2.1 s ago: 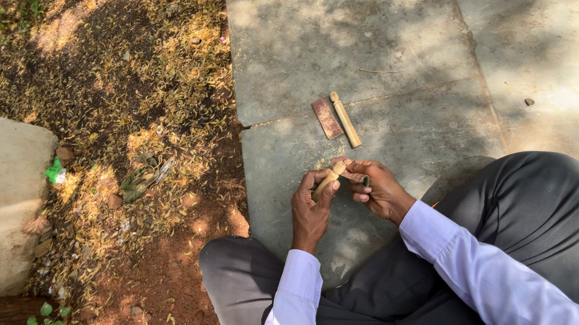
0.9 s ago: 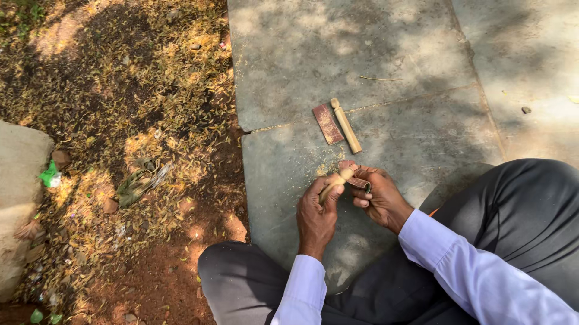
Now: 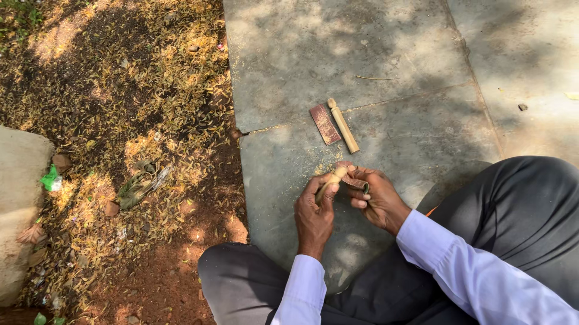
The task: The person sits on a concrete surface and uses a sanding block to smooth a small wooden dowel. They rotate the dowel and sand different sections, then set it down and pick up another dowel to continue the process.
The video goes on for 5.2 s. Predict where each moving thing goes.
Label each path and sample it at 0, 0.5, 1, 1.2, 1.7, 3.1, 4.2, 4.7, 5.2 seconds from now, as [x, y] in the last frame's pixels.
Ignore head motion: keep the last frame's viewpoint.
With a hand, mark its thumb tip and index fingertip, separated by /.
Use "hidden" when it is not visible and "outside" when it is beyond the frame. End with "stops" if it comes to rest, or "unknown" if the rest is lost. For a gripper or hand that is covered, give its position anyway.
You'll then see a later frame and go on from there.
wooden dowel with rounded knob: [330, 183] [336, 184] [335, 180] [333, 181] [335, 183] [322, 202] [346, 179] [349, 179] [344, 185]
curled green-backed sandpaper strip: [354, 181] [357, 179] [356, 179] [355, 180] [355, 180] [328, 191] [311, 208] [314, 198] [298, 198]
left hand: [336, 182]/[331, 178] [339, 184]/[336, 179] [335, 181]/[335, 176] [333, 180]/[333, 176] [336, 182]/[335, 178] [315, 181]/[323, 189] [295, 195]/[318, 196] [318, 197]/[323, 189] [314, 196]/[309, 199]
right hand: [355, 169]/[347, 170] [352, 166]/[349, 170] [354, 166]/[350, 170] [354, 166]/[353, 171] [354, 164]/[346, 167] [334, 170]/[327, 162] [327, 190]/[327, 192] [329, 181]/[329, 186] [324, 193]/[333, 200]

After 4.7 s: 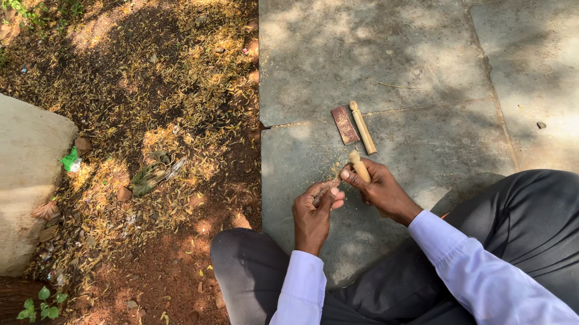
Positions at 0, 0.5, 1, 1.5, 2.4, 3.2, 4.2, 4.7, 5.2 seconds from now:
wooden dowel with rounded knob: [363, 172] [358, 178] [351, 184] [341, 178] [340, 184] [342, 180] [340, 174] [339, 180] [341, 183]
curled green-backed sandpaper strip: [327, 188] [312, 186] [312, 180] [321, 186] [319, 187] [323, 189] [319, 186] [312, 181] [313, 182]
left hand: [332, 186]/[337, 180] [328, 185]/[323, 188] [306, 179]/[307, 176] [313, 180]/[319, 179] [313, 182]/[320, 180] [316, 186]/[317, 177] [317, 182]/[304, 164] [313, 181]/[311, 169] [311, 178]/[311, 172]
right hand: [344, 172]/[342, 178] [338, 184]/[345, 192] [345, 170]/[334, 184] [337, 184]/[330, 173] [335, 191]/[331, 178] [337, 188]/[332, 177] [341, 175]/[333, 170] [333, 188]/[330, 177] [334, 192]/[332, 181]

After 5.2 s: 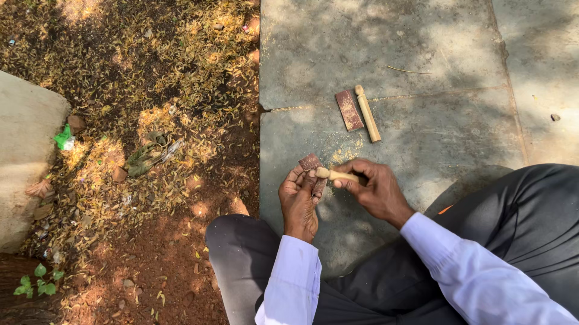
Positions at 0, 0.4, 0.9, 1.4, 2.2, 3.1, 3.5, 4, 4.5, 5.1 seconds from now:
wooden dowel with rounded knob: [343, 177] [340, 177] [341, 183] [342, 177] [340, 183] [345, 181] [343, 180] [355, 166] [359, 161] [350, 162]
curled green-backed sandpaper strip: [314, 174] [311, 174] [307, 172] [313, 173] [314, 177] [320, 173] [321, 172] [300, 166] [302, 167] [307, 169]
left hand: [312, 171]/[312, 164] [310, 171]/[310, 165] [307, 169]/[304, 165] [311, 168]/[310, 163] [314, 171]/[315, 164] [329, 165]/[330, 159] [329, 164]/[328, 170] [309, 166]/[301, 151] [310, 168]/[283, 147] [311, 171]/[297, 149]
right hand: [335, 186]/[333, 174] [334, 186]/[331, 176] [333, 189]/[331, 177] [335, 185]/[334, 172] [336, 186]/[333, 175] [344, 166]/[334, 176] [333, 185]/[336, 176] [345, 176]/[345, 158] [359, 168]/[359, 153] [352, 170]/[347, 160]

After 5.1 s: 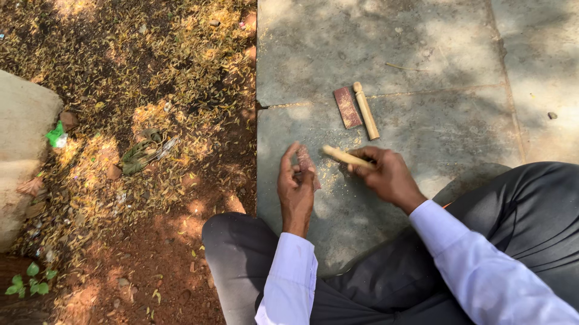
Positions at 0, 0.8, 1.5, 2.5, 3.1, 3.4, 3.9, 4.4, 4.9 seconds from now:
wooden dowel with rounded knob: [351, 160] [339, 163] [332, 160] [336, 143] [334, 142] [333, 144] [333, 148] [333, 149] [296, 177]
curled green-backed sandpaper strip: [308, 167] [337, 165] stops
left hand: [311, 168]/[297, 146] [322, 158]/[326, 152] [294, 153]/[306, 155] [296, 157]/[299, 146] [298, 157]/[297, 147] [301, 158]/[294, 144] [305, 158]/[297, 144] [315, 161]/[303, 149] [281, 153]/[295, 147]
right hand: [352, 168]/[348, 158] [351, 155]/[336, 166] [352, 156]/[347, 152] [380, 137]/[376, 124] [376, 136]/[370, 124] [373, 137]/[368, 123] [368, 145]/[366, 134] [373, 147]/[372, 133] [383, 134]/[386, 137]

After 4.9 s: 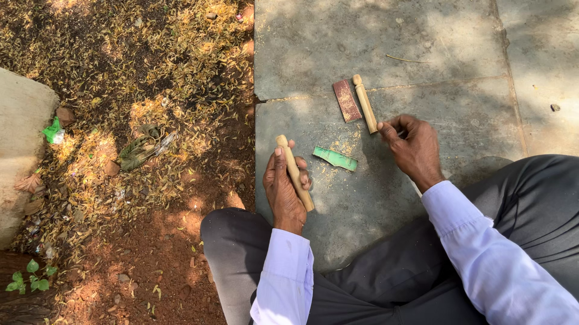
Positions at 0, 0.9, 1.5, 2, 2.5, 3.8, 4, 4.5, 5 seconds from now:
wooden dowel with rounded knob: [295, 173] [316, 158] [322, 170] [326, 170] [325, 168] [324, 171] [325, 172] [322, 167] [316, 162]
curled green-backed sandpaper strip: [336, 159] [373, 133] [355, 132] [340, 155] [337, 149] [335, 158] [354, 154] [384, 165] [384, 165]
flat reddish-brown sandpaper piece: [346, 101] [346, 101] [346, 101] [346, 101] [346, 101] [346, 101] [346, 101] [348, 97] [356, 92]
left hand: [279, 150]/[293, 144] [301, 157]/[291, 164] [315, 167]/[325, 167] [317, 166]/[328, 165] [315, 166]/[326, 157] [315, 171]/[327, 165] [314, 171]/[323, 168] [313, 166]/[327, 167] [308, 163]/[319, 165]
right hand: [382, 128]/[386, 132] [375, 128]/[372, 135] [362, 136]/[352, 132] [339, 160]/[333, 150] [337, 161]/[336, 155] [337, 164]/[331, 157] [346, 160]/[350, 158] [349, 124]/[354, 103] [366, 108]/[365, 88]

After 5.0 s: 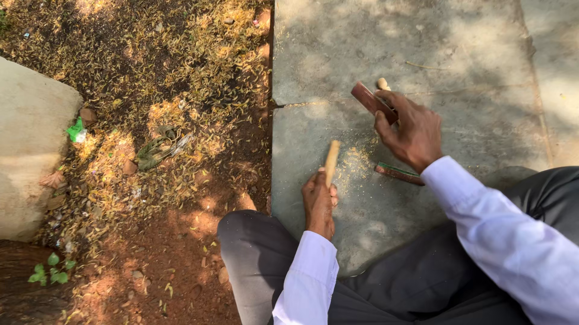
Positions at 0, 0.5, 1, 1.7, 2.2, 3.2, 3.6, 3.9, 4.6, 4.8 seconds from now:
wooden dowel with rounded knob: [329, 170] [326, 169] [326, 168] [328, 171] [331, 170] [342, 172] [342, 173] [341, 174] [344, 184] [345, 175]
curled green-backed sandpaper strip: [399, 174] [399, 174] [399, 174] [382, 141] [374, 108] stops
flat reddish-brown sandpaper piece: [373, 102] [348, 120] [403, 138] [395, 172] [388, 156] [353, 171] [363, 155] [350, 162] [352, 165] [346, 176]
left hand: [321, 170]/[332, 172] [318, 169]/[328, 169] [318, 168]/[330, 173] [321, 171]/[332, 174] [326, 169]/[336, 175] [335, 170]/[347, 180] [333, 171]/[349, 181] [332, 172]/[341, 164] [335, 176]/[346, 166] [338, 177]/[346, 163]
right hand: [381, 117]/[381, 96] [371, 121]/[365, 118] [415, 115]/[411, 119] [380, 138]/[393, 148] [378, 125]/[388, 139] [353, 178]/[352, 159] [364, 157]/[358, 157] [352, 165]/[352, 156] [355, 164]/[354, 163] [347, 174]/[351, 170]

